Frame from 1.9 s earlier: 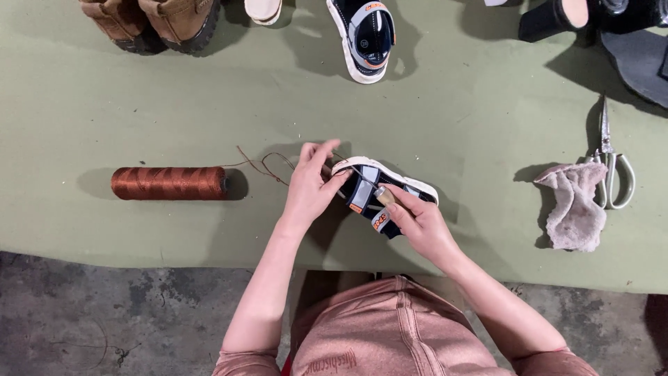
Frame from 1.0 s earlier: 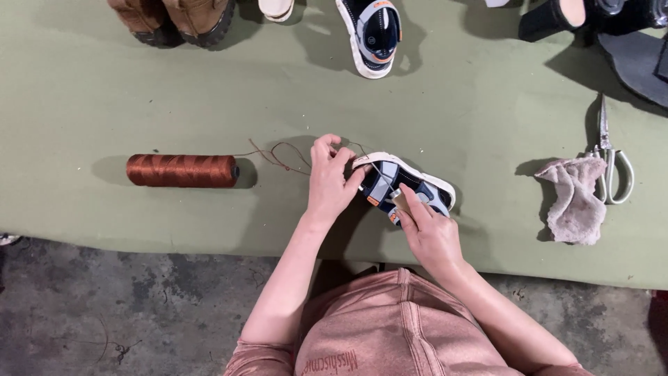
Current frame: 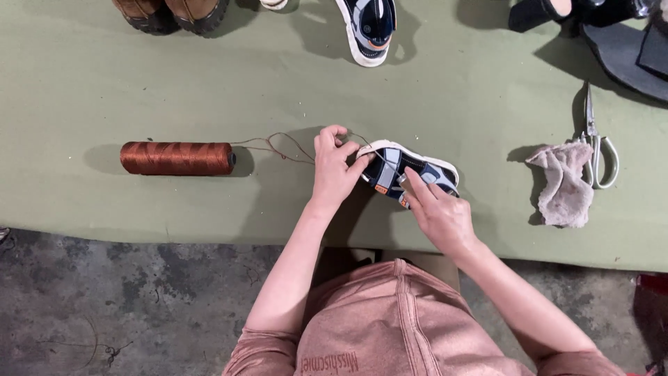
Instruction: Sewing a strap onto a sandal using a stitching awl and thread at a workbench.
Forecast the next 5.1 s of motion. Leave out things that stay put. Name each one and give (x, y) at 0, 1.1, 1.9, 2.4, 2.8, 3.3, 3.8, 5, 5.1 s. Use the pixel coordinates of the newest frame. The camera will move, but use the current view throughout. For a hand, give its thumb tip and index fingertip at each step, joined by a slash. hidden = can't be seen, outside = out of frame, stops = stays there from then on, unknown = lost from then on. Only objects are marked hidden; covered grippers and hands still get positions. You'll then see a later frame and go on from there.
navy child's sandal with white sole: (407, 172) (393, 154) (391, 150) (383, 152) (382, 154) (390, 152) (390, 152) (390, 152) (400, 151)
wooden-handled stitching awl: (403, 180) (412, 158) (388, 150) (376, 143) (372, 136) (374, 136) (373, 141) (414, 144) (418, 139)
strand of brown thread: (292, 149) (273, 157) (347, 129) (344, 127) (336, 128) (342, 126) (332, 134) (359, 121) (355, 119)
left hand: (372, 158)/(357, 157) (339, 155)/(331, 160) (334, 133)/(342, 123) (346, 143)/(334, 127) (358, 138)/(328, 127) (346, 122)/(343, 126) (327, 143)/(324, 143) (348, 153)/(347, 128) (359, 153)/(358, 136)
right hand: (409, 197)/(405, 172) (422, 172)/(412, 150) (396, 165)/(389, 142) (388, 158)/(380, 137) (383, 154)/(375, 129) (383, 152)/(377, 128) (384, 151)/(372, 134) (430, 157)/(417, 134) (434, 150)/(420, 127)

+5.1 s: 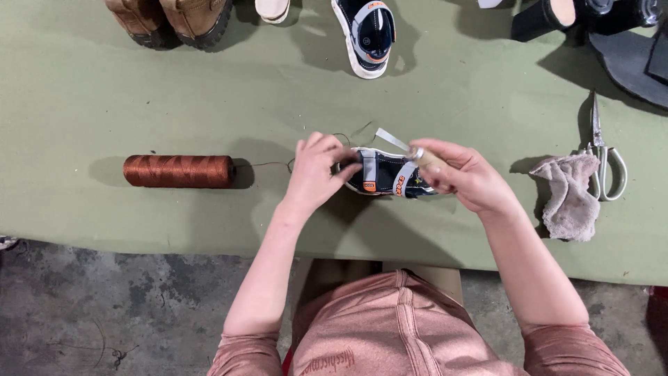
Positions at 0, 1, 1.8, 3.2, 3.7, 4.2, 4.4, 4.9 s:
wooden-handled stitching awl: (416, 154) (418, 126) (436, 128) (423, 142) (390, 178) (389, 178) (386, 179) (377, 184)
strand of brown thread: (353, 134) (333, 144) (314, 153) (284, 152) (289, 156) stops
left hand: (357, 167)/(356, 151) (305, 148)/(303, 148) (214, 100)/(217, 103) (317, 153)/(328, 160) (319, 164)/(291, 141) (353, 178)/(344, 172) (355, 179)/(344, 174) (354, 175)/(346, 176)
right hand: (432, 165)/(419, 142) (385, 150)/(393, 156) (410, 154)/(419, 157) (417, 163)/(425, 141) (398, 189)/(391, 173) (398, 190)/(389, 173) (394, 191)/(387, 175) (387, 199)/(381, 181)

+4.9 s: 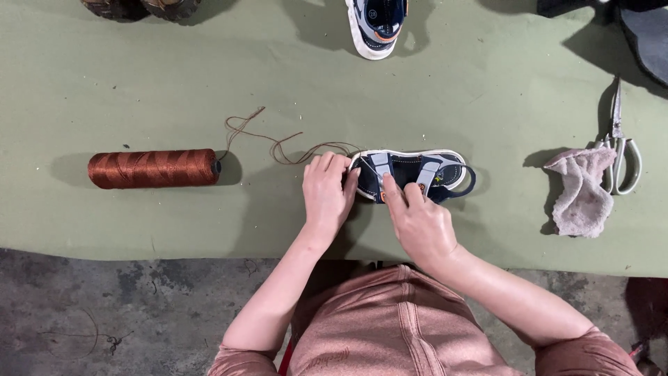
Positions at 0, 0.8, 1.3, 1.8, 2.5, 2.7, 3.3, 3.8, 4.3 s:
navy child's sandal with white sole: (411, 173) (419, 159) (408, 144) (412, 144) (425, 153) (423, 156) (422, 156) (427, 147) (435, 146)
wooden-handled stitching awl: (384, 182) (403, 188) (393, 173) (397, 168) (399, 180) (398, 182) (397, 183) (408, 172) (408, 162)
strand of brown thread: (282, 151) (282, 151) (282, 151) (282, 151) (302, 161) (289, 153) (293, 139) (296, 163) (295, 160)
left hand: (358, 171)/(349, 172) (372, 174)/(369, 160) (365, 165)/(363, 158) (372, 168)/(367, 160) (368, 240)/(363, 245) (346, 188)/(346, 181) (360, 152)/(357, 153) (349, 162)/(355, 153) (374, 151)/(369, 145)
right hand: (394, 199)/(388, 179) (410, 202)/(409, 185) (399, 190)/(397, 174) (402, 185)/(399, 166) (408, 195)/(403, 179) (407, 196)/(401, 179) (409, 197)/(400, 180) (416, 185)/(410, 164) (414, 178)/(412, 154)

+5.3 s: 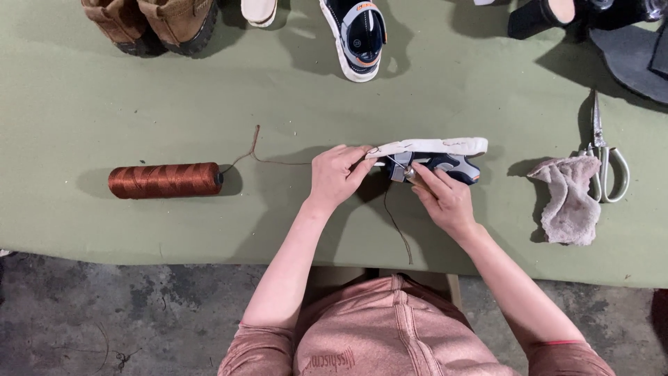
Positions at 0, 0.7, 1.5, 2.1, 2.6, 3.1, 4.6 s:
navy child's sandal with white sole: (426, 159) (421, 161) (423, 160) (421, 166) (367, 149) (368, 157) (358, 163)
wooden-handled stitching awl: (410, 172) (406, 175) (409, 180) (409, 190) (403, 221) (401, 183) (418, 179)
strand of brown thread: (292, 163) (294, 156) (294, 156) (294, 156) (294, 156) (294, 156) (308, 149)
left hand: (373, 160)/(372, 155) (372, 153)/(354, 141) (375, 150)/(370, 157) (376, 157)/(367, 169) (328, 145)/(316, 160) (325, 165)/(314, 146) (307, 145)/(314, 150)
right hand: (416, 187)/(416, 167) (412, 188)/(411, 167) (421, 191)/(411, 170) (422, 203)/(417, 180) (415, 220)/(407, 198) (421, 194)/(415, 166) (322, 162)/(313, 151)

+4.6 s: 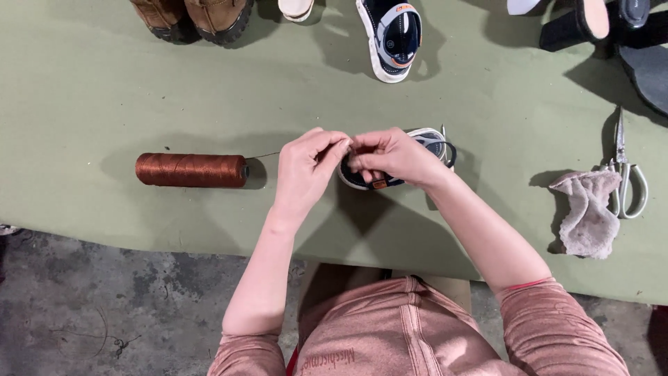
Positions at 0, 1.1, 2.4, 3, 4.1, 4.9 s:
navy child's sandal with white sole: (395, 167) (395, 167) (395, 167) (395, 167) (395, 167) (412, 142)
strand of brown thread: (350, 146) (336, 142) (306, 133) (348, 129) (352, 141) (320, 103)
left hand: (344, 142)/(351, 148) (318, 134)/(304, 122) (360, 131)/(357, 128) (332, 121)/(318, 133) (327, 109)/(330, 130) (373, 154)/(370, 142)
right hand: (352, 160)/(343, 149) (410, 163)/(413, 165) (398, 133)/(390, 143) (411, 128)/(403, 135) (425, 112)/(421, 117) (478, 117)/(471, 123)

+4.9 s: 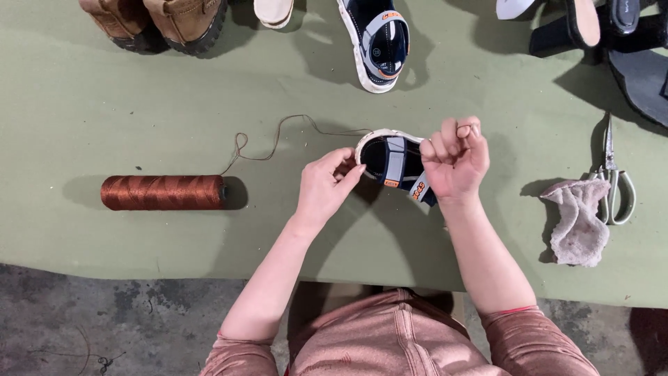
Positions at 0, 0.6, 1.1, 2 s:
navy child's sandal with white sole: (403, 163) (406, 170) (395, 159) (421, 178)
wooden-handled stitching awl: (450, 223) (450, 223) (450, 223) (474, 203)
strand of brown thread: (305, 118) (305, 131) (300, 136) (301, 140)
left hand: (362, 170)/(358, 157) (363, 169)/(359, 163) (350, 155)/(349, 134) (354, 163)/(348, 164)
right hand: (470, 131)/(463, 137) (459, 147)/(451, 154) (438, 147)/(432, 149) (458, 213)/(476, 175)

